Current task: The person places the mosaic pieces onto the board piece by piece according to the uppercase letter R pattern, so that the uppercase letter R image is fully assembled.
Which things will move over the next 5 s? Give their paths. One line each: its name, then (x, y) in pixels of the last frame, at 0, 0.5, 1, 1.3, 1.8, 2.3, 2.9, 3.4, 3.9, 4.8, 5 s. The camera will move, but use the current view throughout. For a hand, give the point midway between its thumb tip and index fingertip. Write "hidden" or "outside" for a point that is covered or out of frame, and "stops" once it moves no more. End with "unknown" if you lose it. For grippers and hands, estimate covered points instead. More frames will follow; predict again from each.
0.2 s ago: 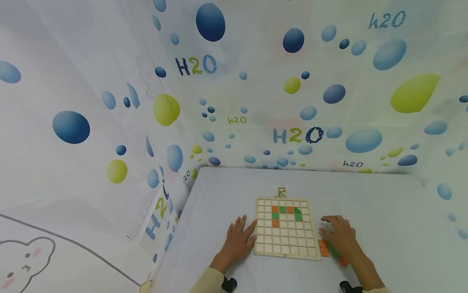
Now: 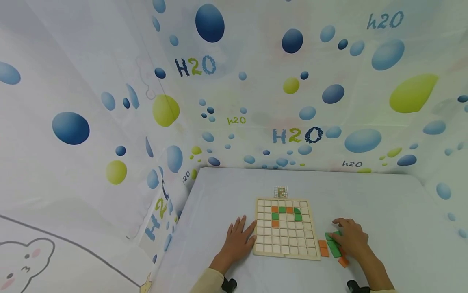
green square tile: (329, 235) (328, 230) (329, 228) (327, 223) (323, 221) (320, 217) (292, 217) (286, 218) (285, 221) stops
right hand: (325, 228) (323, 227) (323, 228) (321, 225) (317, 222) (313, 216) (285, 217) (277, 222) (278, 224) (333, 229) unknown

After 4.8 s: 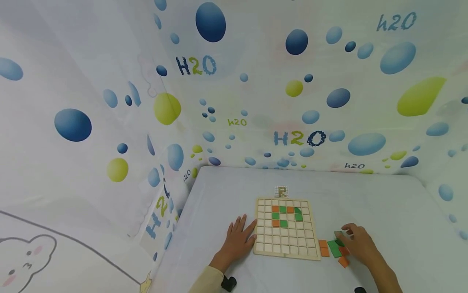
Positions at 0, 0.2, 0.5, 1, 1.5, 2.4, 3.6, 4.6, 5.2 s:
orange square tile: (322, 243) (322, 243) (322, 243) (322, 240) (320, 237) (295, 225) stops

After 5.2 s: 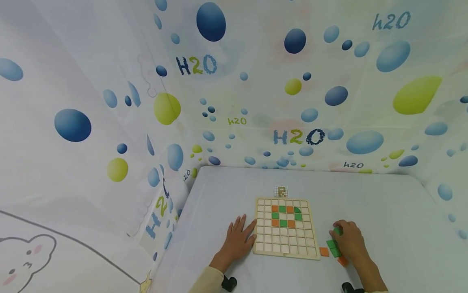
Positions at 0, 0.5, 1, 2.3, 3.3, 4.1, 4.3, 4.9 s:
green quarter-circle tile: hidden (338, 239) (341, 241) (331, 223) (321, 216) stops
green square tile: (338, 230) (338, 233) (338, 233) (334, 218) hidden hidden hidden hidden
right hand: (327, 229) (332, 235) (337, 246) (326, 227) (315, 217) stops

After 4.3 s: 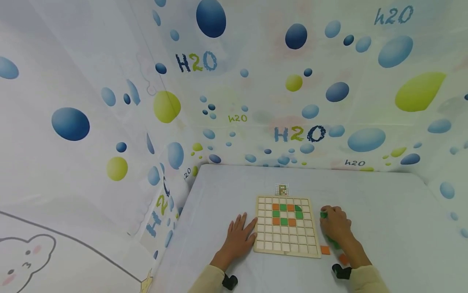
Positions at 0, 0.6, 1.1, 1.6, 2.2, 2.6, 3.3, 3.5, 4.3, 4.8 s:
green quarter-circle tile: (324, 215) (322, 217) (305, 218) (301, 221) stops
orange square tile: hidden hidden (332, 225) (332, 225) (332, 225) (332, 225) (332, 226) (331, 225) (322, 221) (320, 220)
right hand: (316, 215) (315, 217) (298, 219) (293, 224) (294, 224) (303, 222) (326, 225) (325, 225) (315, 220) (313, 219)

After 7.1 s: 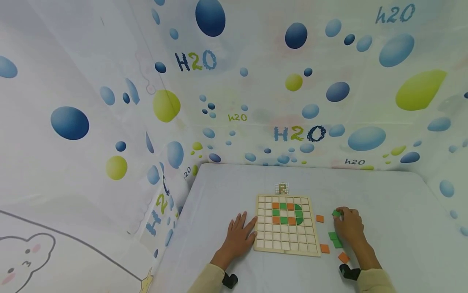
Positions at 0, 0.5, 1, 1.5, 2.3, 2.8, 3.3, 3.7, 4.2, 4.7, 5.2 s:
green square tile: (336, 213) (329, 210) (309, 208) (286, 218) (275, 227) stops
right hand: (331, 214) (323, 210) (303, 207) (279, 219) (267, 231) (269, 230) (270, 229) (286, 224) (315, 216) stops

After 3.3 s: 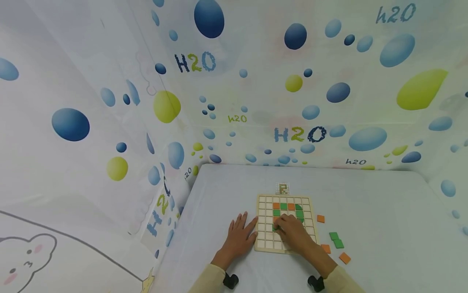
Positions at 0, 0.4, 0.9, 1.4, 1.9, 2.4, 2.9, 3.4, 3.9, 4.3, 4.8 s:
orange square tile: (321, 219) (321, 219) (321, 219) (319, 219) (319, 220) (322, 223) (294, 225) (283, 228) stops
right hand: (270, 230) (286, 225) (315, 218) (313, 218) (314, 219) (315, 221) (288, 224) (275, 231) stops

